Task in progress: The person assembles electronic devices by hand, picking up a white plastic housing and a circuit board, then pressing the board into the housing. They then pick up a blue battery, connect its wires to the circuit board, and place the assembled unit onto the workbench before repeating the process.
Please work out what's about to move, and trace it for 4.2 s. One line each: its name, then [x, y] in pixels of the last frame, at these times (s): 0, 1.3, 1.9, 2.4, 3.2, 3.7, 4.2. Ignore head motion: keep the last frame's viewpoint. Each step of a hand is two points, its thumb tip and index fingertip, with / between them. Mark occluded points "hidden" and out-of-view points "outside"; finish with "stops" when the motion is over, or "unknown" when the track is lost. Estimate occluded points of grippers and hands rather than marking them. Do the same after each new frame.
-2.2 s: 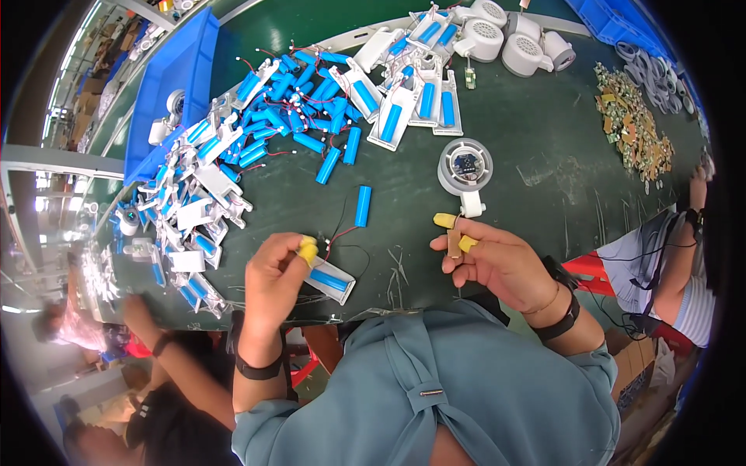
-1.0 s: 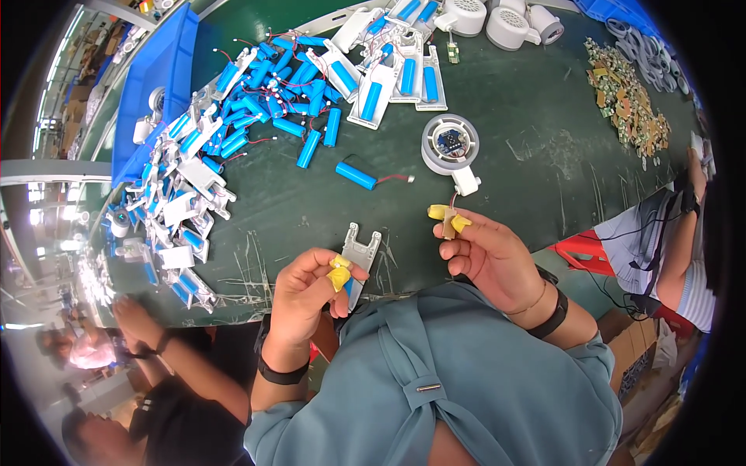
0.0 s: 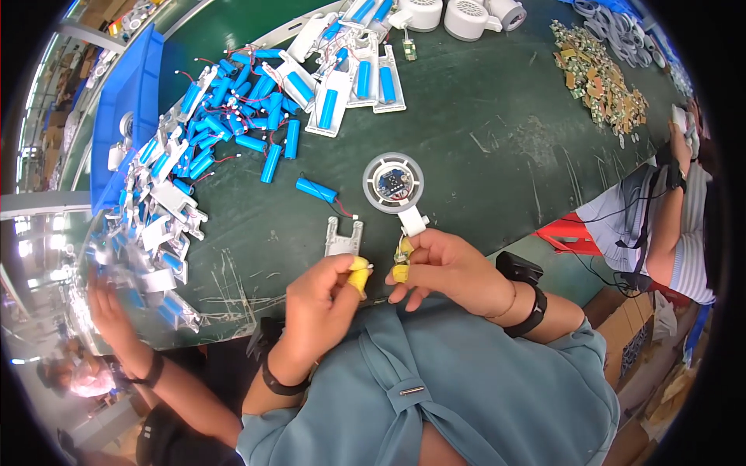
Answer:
white fan head with wired circuit board: [393, 183] [385, 187] [386, 177] [386, 174] [384, 176] [385, 177] [381, 205]
white handle housing with blue battery: [342, 247] [353, 247] [353, 238] [360, 241] [353, 228] [350, 227] [342, 254]
left hand: [359, 279]/[354, 263] [360, 280]/[368, 264] [362, 268]/[370, 253] [372, 272]/[375, 257] [385, 266]/[379, 246] [384, 266]/[377, 246] [386, 280]/[385, 262]
right hand: [406, 269]/[393, 258] [407, 274]/[387, 261] [403, 267]/[394, 263] [402, 261]/[395, 250] [396, 268]/[399, 254] [395, 271]/[398, 253] [391, 232]/[371, 186]

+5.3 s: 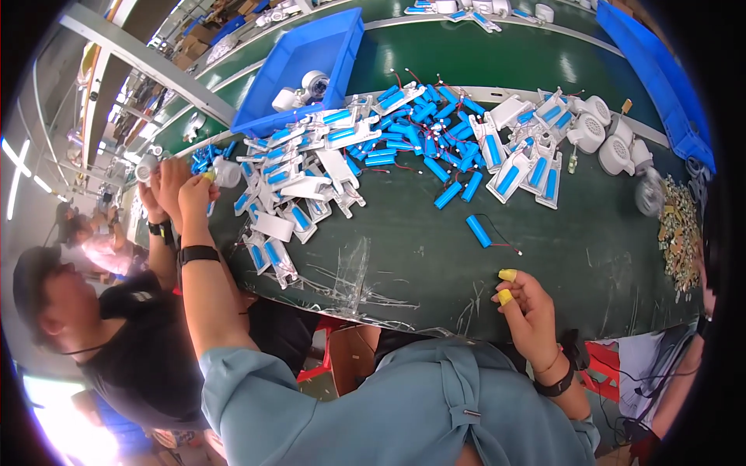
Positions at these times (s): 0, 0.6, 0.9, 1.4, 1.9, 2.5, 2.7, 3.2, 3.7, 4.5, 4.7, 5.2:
white fan head with wired circuit board: [649, 195] [649, 195] [653, 199] [658, 205] [646, 239] [594, 232] [593, 231] [572, 238] [565, 241] [564, 244] stops
white handle housing with blue battery: [508, 177] [508, 177] [508, 177] [501, 183] [511, 199] [511, 199] [504, 205] [470, 306] [480, 305] [488, 315] [491, 314] [486, 306]
left hand: [211, 177]/[216, 181] [283, 240]/[273, 222] [336, 229]/[322, 206] [500, 166]/[503, 145] [471, 245]/[492, 232] [486, 181]/[486, 160] [492, 179]/[494, 163] [468, 290]/[478, 276] [483, 289]/[493, 278] [487, 294]/[495, 281] [487, 292]/[496, 282] [492, 284]/[496, 267]
right hand: [507, 298]/[504, 275] [559, 267]/[556, 250] [597, 179]/[607, 169] [615, 213]/[620, 207] [609, 292]/[605, 291] [537, 288]/[527, 269] [535, 287]/[526, 263] [517, 295]/[503, 287] [513, 298]/[499, 295] [506, 295]/[502, 292] [505, 294]/[503, 292] [497, 293]/[503, 294]

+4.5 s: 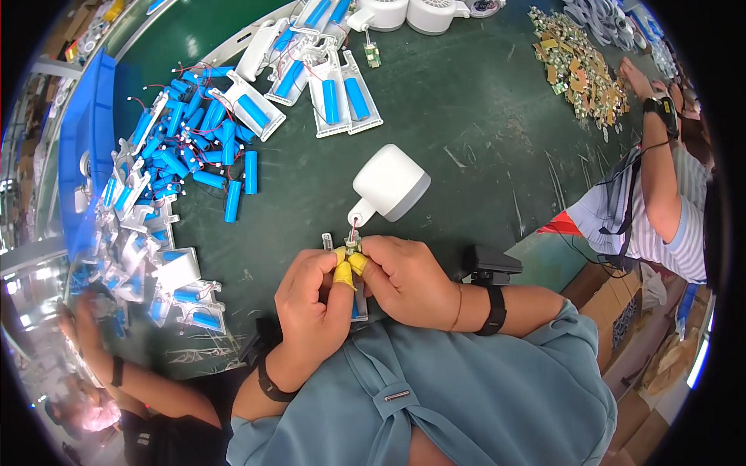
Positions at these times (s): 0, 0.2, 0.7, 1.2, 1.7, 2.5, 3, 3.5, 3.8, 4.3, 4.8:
white fan head with wired circuit board: [392, 183] [391, 184] [398, 182] [404, 181] [392, 183] [92, 313] [78, 337] hidden hidden hidden hidden
white handle housing with blue battery: [354, 301] [355, 300] [346, 293] [345, 289] [339, 281] [101, 322] hidden hidden hidden hidden hidden
white fan head with wired circuit board: hidden hidden hidden hidden hidden [405, 45] [405, 45] [405, 45] [404, 44] [418, 175] [399, 195]
white handle housing with blue battery: [330, 100] [330, 100] [330, 100] [330, 100] [330, 100] [330, 100] [330, 100] [308, 232] [304, 244] [322, 259] [332, 265]
left hand: [341, 275]/[339, 260] [339, 275]/[338, 262] [341, 260]/[334, 239] [331, 255]/[326, 240] [312, 253]/[314, 233] [74, 310]/[76, 313] [313, 176]/[316, 125] [294, 283]/[301, 254] [283, 221]/[274, 194] [303, 255]/[306, 239] [322, 271]/[325, 251]
right hand: [365, 261]/[359, 259] [363, 261]/[361, 260] [353, 268]/[360, 264] [349, 270]/[358, 265] [373, 261]/[375, 264] [391, 254]/[379, 258] [387, 251]/[379, 251] [358, 116]/[362, 95] [425, 101]/[421, 90] [390, 247]/[375, 257] [367, 267]/[352, 271]

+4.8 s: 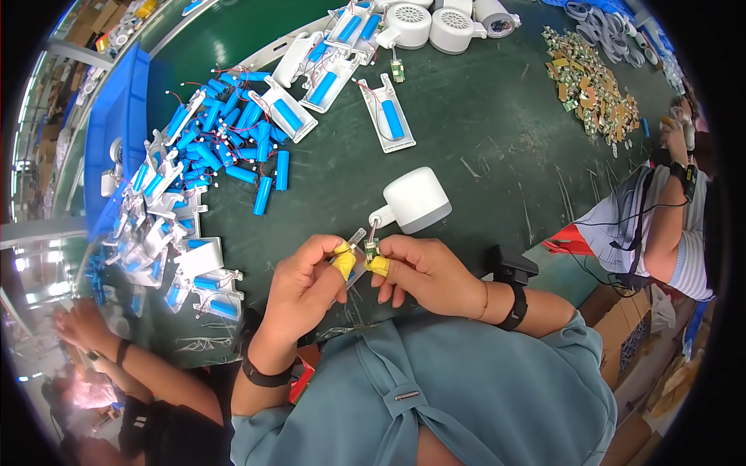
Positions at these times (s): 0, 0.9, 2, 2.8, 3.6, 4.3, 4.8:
white fan head with wired circuit board: [417, 199] [409, 203] [406, 201] [398, 203] [348, 230] [182, 290] [119, 314]
white handle housing with blue battery: [352, 261] [338, 282] [345, 239] hidden [289, 267] [133, 305] [132, 309]
white fan head with wired circuit board: [408, 24] [408, 24] [408, 24] [408, 24] [408, 24] [408, 24] [406, 52]
left hand: [342, 267]/[346, 248] [346, 269]/[354, 266] [342, 271]/[345, 250] [351, 256]/[346, 246] [259, 271]/[255, 236] [106, 282]/[94, 284] [392, 207]/[393, 164]
right hand: [384, 266]/[370, 269] [381, 268]/[372, 269] [368, 262]/[369, 255] [359, 272]/[369, 261] [400, 264]/[400, 255] [392, 73]/[401, 75] [419, 114]/[410, 118]

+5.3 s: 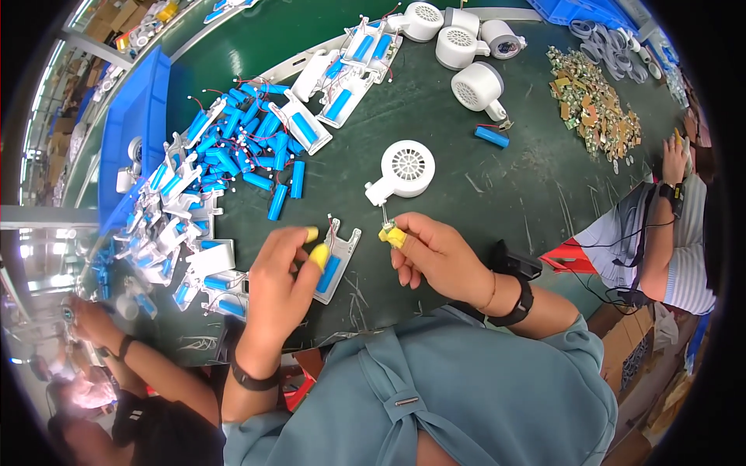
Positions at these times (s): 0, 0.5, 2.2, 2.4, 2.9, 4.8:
white fan head with wired circuit board: [407, 168] [407, 168] [398, 187] [399, 187] [402, 188] [67, 292]
white handle housing with blue battery: [332, 266] [335, 267] [350, 244] [351, 244] [353, 284] [118, 304]
left hand: [313, 261]/[313, 238] [326, 247]/[331, 229] [363, 277]/[373, 259] [362, 278]/[371, 260] [367, 270]/[367, 252] [86, 299]/[93, 301]
right hand: [399, 239]/[386, 239] [392, 252]/[380, 247] [391, 262]/[384, 250] [387, 265]/[388, 254] [378, 276]/[387, 260] [416, 233]/[405, 219]

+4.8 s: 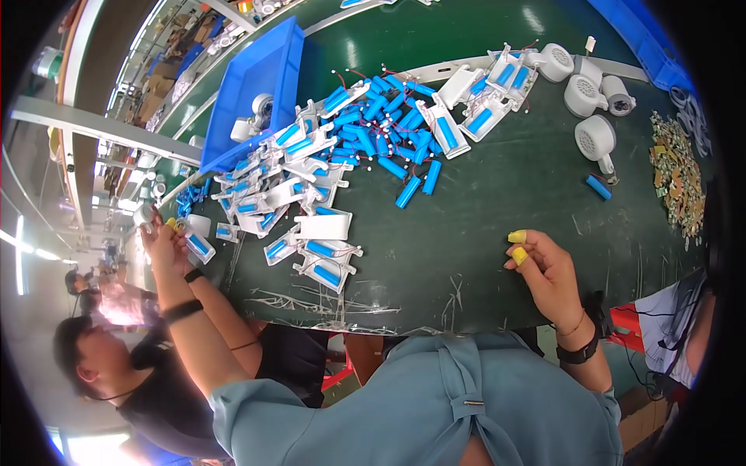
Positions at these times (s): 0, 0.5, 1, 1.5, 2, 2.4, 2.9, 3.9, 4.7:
white fan head with wired circuit board: [594, 136] [594, 136] [594, 136] [594, 136] [590, 166] [586, 170] [558, 203] [525, 223] [524, 225]
blue battery with wire lead: [598, 186] [598, 186] [598, 186] [586, 190] [536, 239] [513, 257] [503, 277] [487, 279] [489, 282]
white handle housing with blue battery: [481, 120] [481, 120] [481, 120] [484, 115] [452, 222] [440, 236] stops
left hand: [162, 229]/[169, 233] [195, 208]/[202, 205] [399, 218]/[396, 198] [467, 163]/[469, 130] [429, 275]/[441, 242] [487, 254]/[502, 225] [484, 257]/[500, 240] [457, 271]/[466, 261] [459, 274]/[467, 269]
right hand: [518, 255]/[511, 240] [519, 254]/[511, 241] [527, 259]/[520, 244] [588, 205]/[594, 185] [539, 258]/[546, 235] [520, 278]/[530, 264] [545, 249]/[547, 246] [514, 253]/[541, 202] [512, 255]/[538, 205]

